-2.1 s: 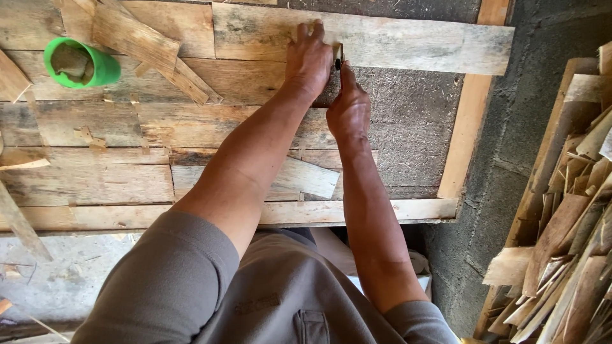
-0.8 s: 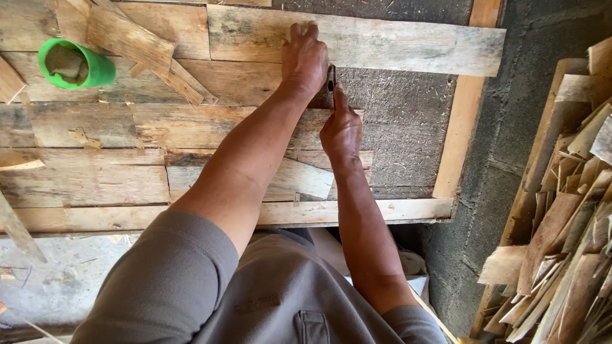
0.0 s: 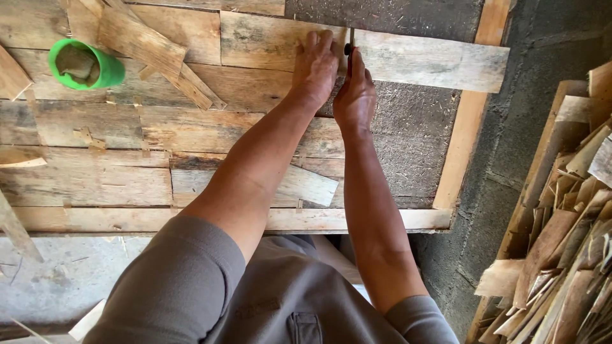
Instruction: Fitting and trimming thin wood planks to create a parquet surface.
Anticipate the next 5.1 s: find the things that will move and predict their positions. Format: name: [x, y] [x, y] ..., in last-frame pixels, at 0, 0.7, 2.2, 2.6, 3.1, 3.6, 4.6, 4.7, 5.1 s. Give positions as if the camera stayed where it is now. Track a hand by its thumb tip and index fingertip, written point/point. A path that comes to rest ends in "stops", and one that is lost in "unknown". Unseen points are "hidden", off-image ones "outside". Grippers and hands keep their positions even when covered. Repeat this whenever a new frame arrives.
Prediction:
red utility knife: [351, 53] [348, 52] [345, 92] [345, 102] [347, 51] [348, 49] [344, 79] [342, 81] [339, 90]
right hand: [354, 73]/[359, 50] [341, 75]/[356, 48] [352, 110]/[349, 90] [351, 118]/[347, 100] [349, 67]/[355, 46] [342, 68]/[356, 46] [350, 94]/[349, 77] [348, 96]/[347, 79] [344, 105]/[342, 84]

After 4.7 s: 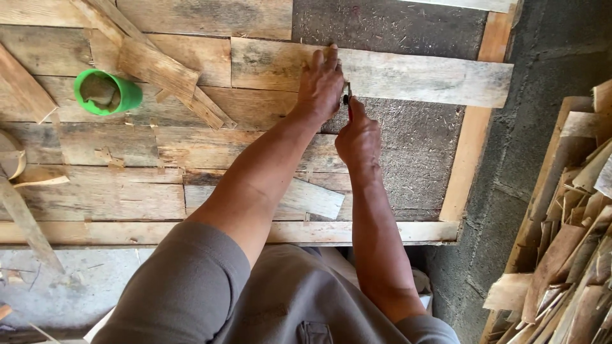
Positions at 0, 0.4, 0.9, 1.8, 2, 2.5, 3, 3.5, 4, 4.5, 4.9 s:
red utility knife: [348, 103] [345, 112] [335, 154] [321, 181] stops
long pale wood plank: [427, 78] [427, 78] [427, 78] [430, 81] [451, 78] [488, 79] [408, 175] [380, 176] stops
left hand: [329, 89]/[331, 72] [333, 84]/[330, 63] [327, 88]/[335, 62] [321, 92]/[344, 63] [321, 96]/[344, 66] [320, 95]/[341, 67] [337, 98]/[329, 66] [258, 82]/[256, 60] [226, 95]/[232, 73] [221, 92]/[233, 70] [223, 92]/[229, 69]
right hand: [354, 119]/[353, 102] [350, 127]/[348, 107] [345, 161]/[338, 163] [500, 98]/[520, 98] [550, 91]/[577, 92] [566, 98]/[587, 101] [473, 154]/[481, 152] [406, 125]/[414, 111] [330, 95]/[339, 75] [336, 91]/[337, 73] [304, 66]/[292, 35]

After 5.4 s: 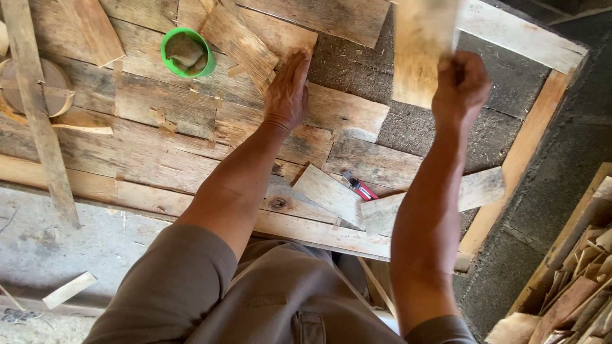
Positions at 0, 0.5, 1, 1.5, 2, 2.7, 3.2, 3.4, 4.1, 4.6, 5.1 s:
short thin wood plank: [426, 46] [379, 74] [374, 74] [368, 73] [371, 69] [370, 70] stops
left hand: [301, 80]/[306, 52] [292, 85]/[305, 61] [293, 83]/[309, 63] [293, 81]/[314, 66] [296, 78]/[315, 63] [295, 78]/[315, 61] [307, 81]/[312, 60] [322, 84]/[311, 61] stops
right hand: [445, 62]/[445, 61] [354, 88]/[353, 89] [348, 88]/[348, 89] [399, 107]/[393, 110] [420, 100]/[420, 97] [417, 103]/[419, 102] [414, 102]/[415, 101] [412, 102]/[416, 102] [378, 104]/[417, 97] stops

